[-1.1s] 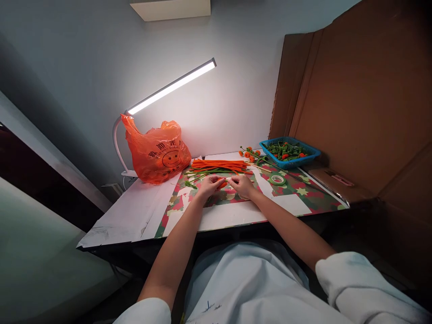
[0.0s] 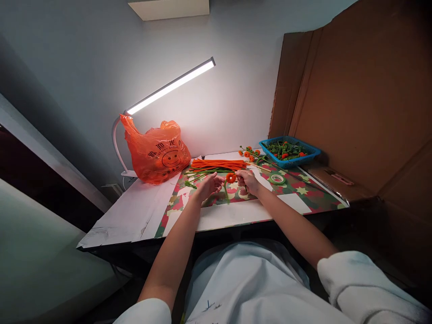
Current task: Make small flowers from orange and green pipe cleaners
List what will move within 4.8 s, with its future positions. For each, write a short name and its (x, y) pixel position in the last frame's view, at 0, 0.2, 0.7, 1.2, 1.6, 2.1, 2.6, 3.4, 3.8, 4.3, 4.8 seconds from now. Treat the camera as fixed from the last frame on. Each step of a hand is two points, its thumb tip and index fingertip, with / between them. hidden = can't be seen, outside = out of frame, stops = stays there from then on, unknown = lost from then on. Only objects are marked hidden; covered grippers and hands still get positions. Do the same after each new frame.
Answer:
left hand: (219, 172)/(223, 182) (225, 176)/(227, 183) (228, 178)/(227, 184) (225, 177)/(227, 181) (226, 177)/(226, 180) (226, 179)/(225, 186) (224, 177)/(222, 183) (225, 177)/(225, 182) (223, 176)/(222, 182) (220, 172)/(224, 182) (230, 185)/(228, 186)
right hand: (233, 171)/(242, 177) (229, 176)/(238, 181) (231, 177)/(239, 182) (233, 173)/(240, 179) (233, 174)/(232, 175) (228, 177)/(230, 177) (233, 174)/(236, 181) (234, 174)/(232, 176) stops

